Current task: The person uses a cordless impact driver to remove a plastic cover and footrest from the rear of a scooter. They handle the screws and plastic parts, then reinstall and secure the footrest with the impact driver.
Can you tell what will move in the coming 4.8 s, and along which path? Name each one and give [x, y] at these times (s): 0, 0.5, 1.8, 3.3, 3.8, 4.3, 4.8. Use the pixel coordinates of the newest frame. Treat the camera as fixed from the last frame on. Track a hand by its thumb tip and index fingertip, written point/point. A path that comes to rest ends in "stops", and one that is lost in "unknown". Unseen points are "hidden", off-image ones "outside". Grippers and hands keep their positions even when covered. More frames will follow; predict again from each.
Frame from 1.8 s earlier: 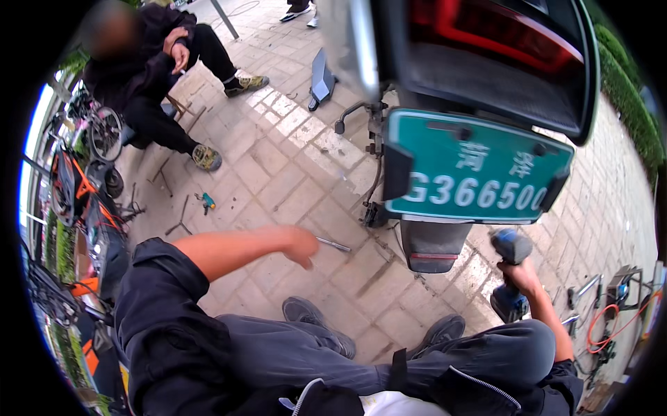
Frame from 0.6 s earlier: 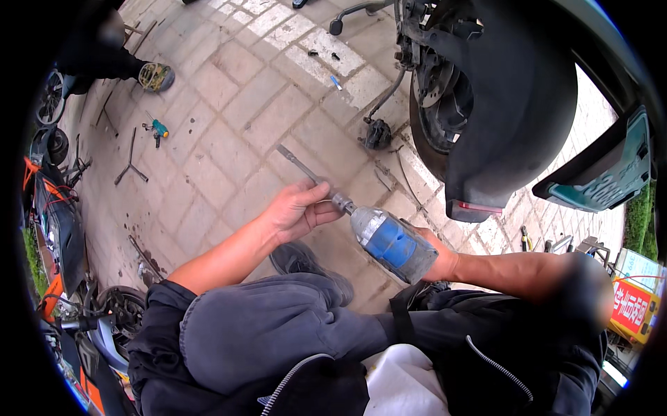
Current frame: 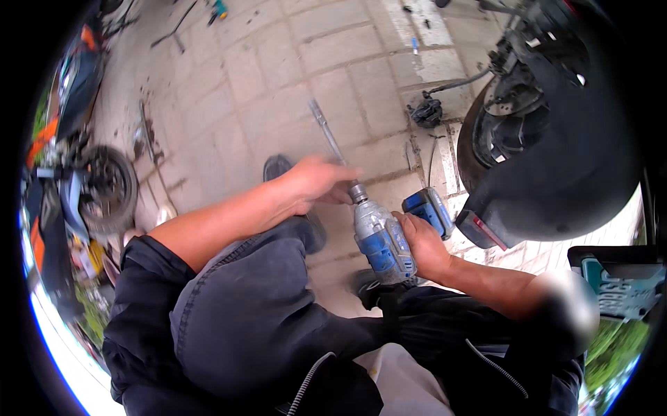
blue cordless impact driver: [388, 239] [388, 234] [308, 224] stops
long metal socket extension: [331, 140] [316, 158] hidden hidden hidden hidden hidden
gray plastic swingarm cover: hidden hidden [598, 82] [598, 82] [593, 77] [608, 150] [590, 152]
left hand: [360, 170]/[352, 178] [344, 192]/[346, 183] [462, 240]/[462, 212] [449, 270]/[441, 261] [483, 292]/[477, 292] [575, 182]/[560, 168] [548, 178]/[549, 171]
right hand: [391, 245]/[392, 217] [377, 258]/[368, 240] [562, 154]/[560, 152] [580, 114]/[575, 120] [577, 86]/[574, 87] [583, 182]/[578, 178] [612, 157]/[589, 136]

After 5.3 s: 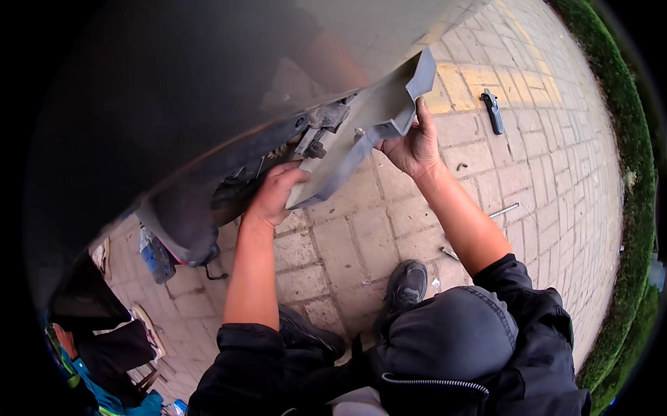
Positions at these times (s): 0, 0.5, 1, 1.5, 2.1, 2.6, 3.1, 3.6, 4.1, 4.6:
gray plastic swingarm cover: [363, 130] [338, 137] [328, 148] [334, 140] [351, 105] [351, 85] [345, 83] stops
black folding footrest: [493, 112] [493, 112] [493, 112] [493, 112] [493, 112] [493, 112] [493, 112] [485, 102] [448, 186] [401, 229]
left hand: [302, 171]/[315, 170] [293, 168]/[298, 167] [299, 165]/[304, 160] [315, 174]/[308, 161] [298, 163]/[297, 162] [284, 161]/[281, 159] [319, 186]/[303, 184] [318, 214]/[302, 212] [391, 211]/[378, 199] [390, 199]/[384, 196]
right hand: [423, 97]/[381, 90] [396, 103]/[367, 98] [407, 86]/[372, 81] [400, 81]/[370, 86] [403, 77]/[375, 77] [403, 60]/[387, 69] [484, 115]/[486, 120] [484, 103]/[483, 91] [437, 159]/[434, 153] [404, 205]/[399, 190]

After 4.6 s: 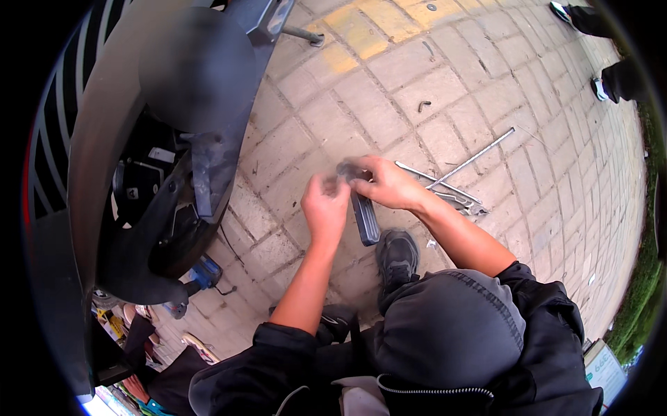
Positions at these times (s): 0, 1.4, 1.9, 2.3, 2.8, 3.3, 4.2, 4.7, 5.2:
black folding footrest: [362, 208] [311, 174] [306, 191] [340, 163] [358, 162] [339, 199] [354, 193] [345, 207] [324, 196]
small metal washer: [431, 7] [431, 7] [431, 7] [431, 7] [431, 7] [431, 7] [356, 126] [339, 167] hidden
left hand: [341, 179]/[335, 177] [285, 152]/[305, 148] [279, 171]/[304, 164] [308, 154]/[323, 145] [324, 139]/[339, 130] [312, 173]/[329, 167] [318, 163]/[347, 157] [302, 182]/[329, 171] [286, 181]/[307, 164]
right hand: [355, 183]/[348, 166] [411, 194]/[409, 181] [342, 166]/[342, 156] [350, 147]/[354, 140] [360, 128]/[365, 124] [441, 21]/[445, 21] [359, 131]/[355, 128] [348, 168]/[338, 156] [318, 169]/[312, 157]

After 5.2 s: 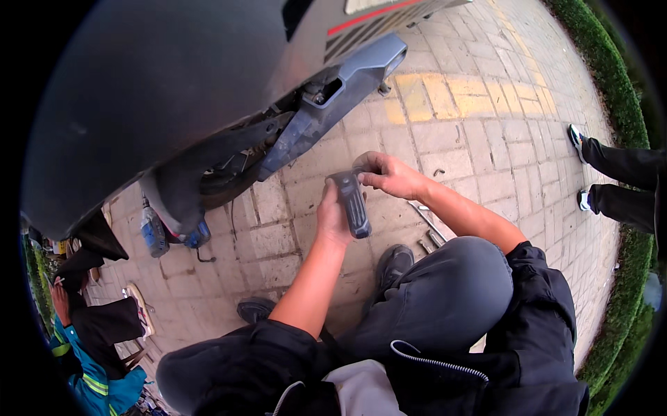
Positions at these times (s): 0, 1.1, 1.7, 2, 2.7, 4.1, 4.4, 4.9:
blue cordless impact driver: [162, 234] [162, 234] [208, 264] [290, 279] [494, 250] [481, 181] [484, 177] [484, 168]
long metal socket extension: [144, 198] [144, 198] [161, 253] [190, 312] [474, 159] [457, 101] [448, 95] [451, 88]
black folding footrest: [352, 204] [300, 213] [327, 217] [347, 195] [406, 137] [428, 95] [424, 94] [415, 91]
left hand: [328, 180]/[349, 174] [284, 218]/[302, 214] [312, 215]/[325, 215] [340, 212]/[350, 214] [389, 107]/[403, 100] [398, 75]/[405, 69] [392, 73]/[398, 68] [383, 71]/[399, 66]
right hand: [361, 180]/[357, 171] [193, 254]/[196, 216] [213, 274]/[199, 255] [311, 283]/[273, 259] [484, 255]/[484, 239] [477, 185]/[468, 166] [476, 182]/[470, 162] [477, 171]/[467, 159]

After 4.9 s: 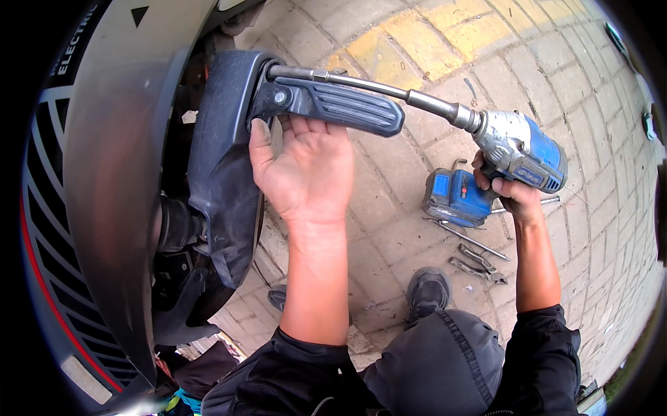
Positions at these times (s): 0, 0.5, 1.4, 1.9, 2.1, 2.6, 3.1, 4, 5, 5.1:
blue cordless impact driver: [516, 158] [521, 159] [523, 156] [530, 151] [526, 152] [530, 153] [534, 150] [502, 203] [512, 208] [510, 206]
long metal socket extension: [370, 86] [377, 85] [370, 83] [368, 80] [368, 80] [370, 78] [367, 77] [347, 147] stops
left hand: [256, 123]/[281, 87] [276, 106]/[288, 84] [275, 94]/[290, 80] [267, 97]/[289, 82] [269, 97]/[289, 81] [266, 92]/[283, 78] [269, 94]/[286, 79] [253, 138]/[283, 83] [272, 120]/[282, 83] [271, 122]/[284, 78]
right hand: [497, 186]/[482, 158] [498, 191]/[488, 152] [498, 184]/[495, 147] [506, 188]/[505, 143] [500, 188]/[492, 138] [503, 186]/[498, 144] [511, 183]/[504, 142] [476, 231]/[470, 194] [479, 234]/[480, 202] [478, 232]/[479, 199]

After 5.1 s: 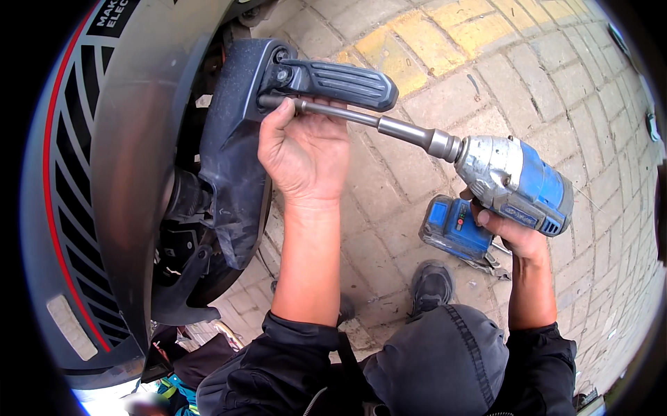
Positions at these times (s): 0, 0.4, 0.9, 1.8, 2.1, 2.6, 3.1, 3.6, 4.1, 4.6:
blue cordless impact driver: [511, 188] [505, 198] [503, 196] [524, 147] [515, 135] [525, 132] [527, 125] [525, 120] [545, 213] [516, 193]
long metal socket extension: [352, 116] [349, 121] [341, 120] [370, 71] [366, 66] [365, 61] [366, 60] [361, 60] [389, 136] [362, 112]
left hand: [284, 100]/[297, 65] [284, 102]/[297, 63] [290, 102]/[302, 63] [315, 77]/[341, 72] [317, 81]/[350, 78] [316, 79]/[352, 76] [319, 79]/[354, 73] [318, 79]/[356, 75] [342, 144]/[382, 125] [312, 115]/[340, 106]
right hand: [480, 216]/[481, 185] [472, 220]/[484, 182] [474, 216]/[485, 173] [501, 176]/[497, 143] [499, 167]/[491, 135] [500, 162]/[498, 127] [501, 154]/[498, 122] [504, 146]/[505, 112] [517, 229]/[522, 190] [487, 214]/[498, 177]

